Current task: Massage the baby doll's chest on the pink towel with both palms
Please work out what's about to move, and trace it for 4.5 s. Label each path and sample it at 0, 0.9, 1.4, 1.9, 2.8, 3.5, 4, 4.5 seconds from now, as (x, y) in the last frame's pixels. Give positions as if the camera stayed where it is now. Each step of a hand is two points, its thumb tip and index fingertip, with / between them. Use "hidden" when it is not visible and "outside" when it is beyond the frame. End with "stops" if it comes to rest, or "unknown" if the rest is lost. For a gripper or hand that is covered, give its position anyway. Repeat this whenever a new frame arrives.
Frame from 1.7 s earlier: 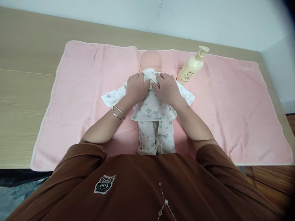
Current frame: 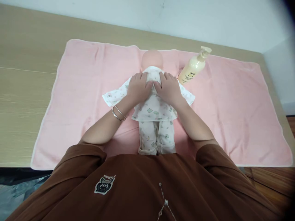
right hand: (155, 82)/(159, 73) (156, 79)/(160, 71) (154, 83)/(156, 75) (156, 81)/(160, 70) (153, 85)/(157, 75) (153, 83)/(156, 75) (153, 84)/(156, 78) (155, 85)/(157, 75)

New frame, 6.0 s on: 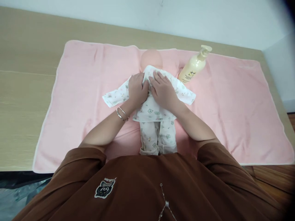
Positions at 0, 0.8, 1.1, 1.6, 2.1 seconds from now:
left hand: (148, 77)/(148, 77) (180, 35)/(194, 42) (184, 40)/(194, 47) (166, 44)/(185, 55) (151, 50)/(180, 54)
right hand: (153, 89)/(148, 78) (198, 52)/(205, 32) (194, 60)/(199, 42) (191, 54)/(193, 44) (189, 63)/(197, 43)

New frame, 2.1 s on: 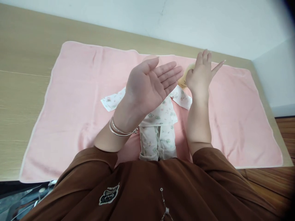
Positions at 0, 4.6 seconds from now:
right hand: (189, 70)/(195, 52) (159, 118)/(151, 70)

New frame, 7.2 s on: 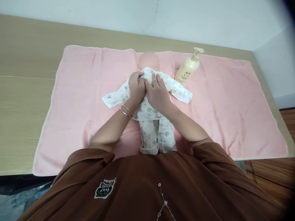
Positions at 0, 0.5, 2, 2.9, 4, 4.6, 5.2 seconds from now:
left hand: (139, 80)/(144, 76) (148, 77)/(146, 78) (152, 85)/(151, 86) (148, 86)/(147, 84) (150, 89)/(147, 78) (141, 77)/(144, 78) (134, 63)/(137, 59)
right hand: (148, 89)/(146, 78) (153, 86)/(156, 76) (154, 85)/(156, 78) (154, 86)/(154, 80) (155, 83)/(155, 74) (155, 83)/(157, 74) (145, 92)/(139, 79)

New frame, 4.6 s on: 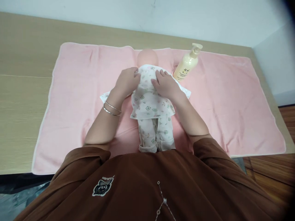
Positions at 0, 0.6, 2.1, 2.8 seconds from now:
left hand: (139, 74)/(142, 76) (131, 60)/(134, 56) (177, 33)/(187, 38) (137, 30)/(158, 34)
right hand: (153, 80)/(155, 72) (143, 90)/(137, 77) (187, 60)/(191, 41) (190, 55)/(189, 44)

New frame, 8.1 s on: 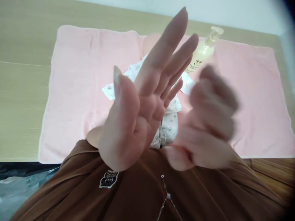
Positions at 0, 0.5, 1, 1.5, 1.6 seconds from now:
baby doll in white patterned pajamas: (161, 101) (161, 101) (161, 101) (156, 93) (156, 92)

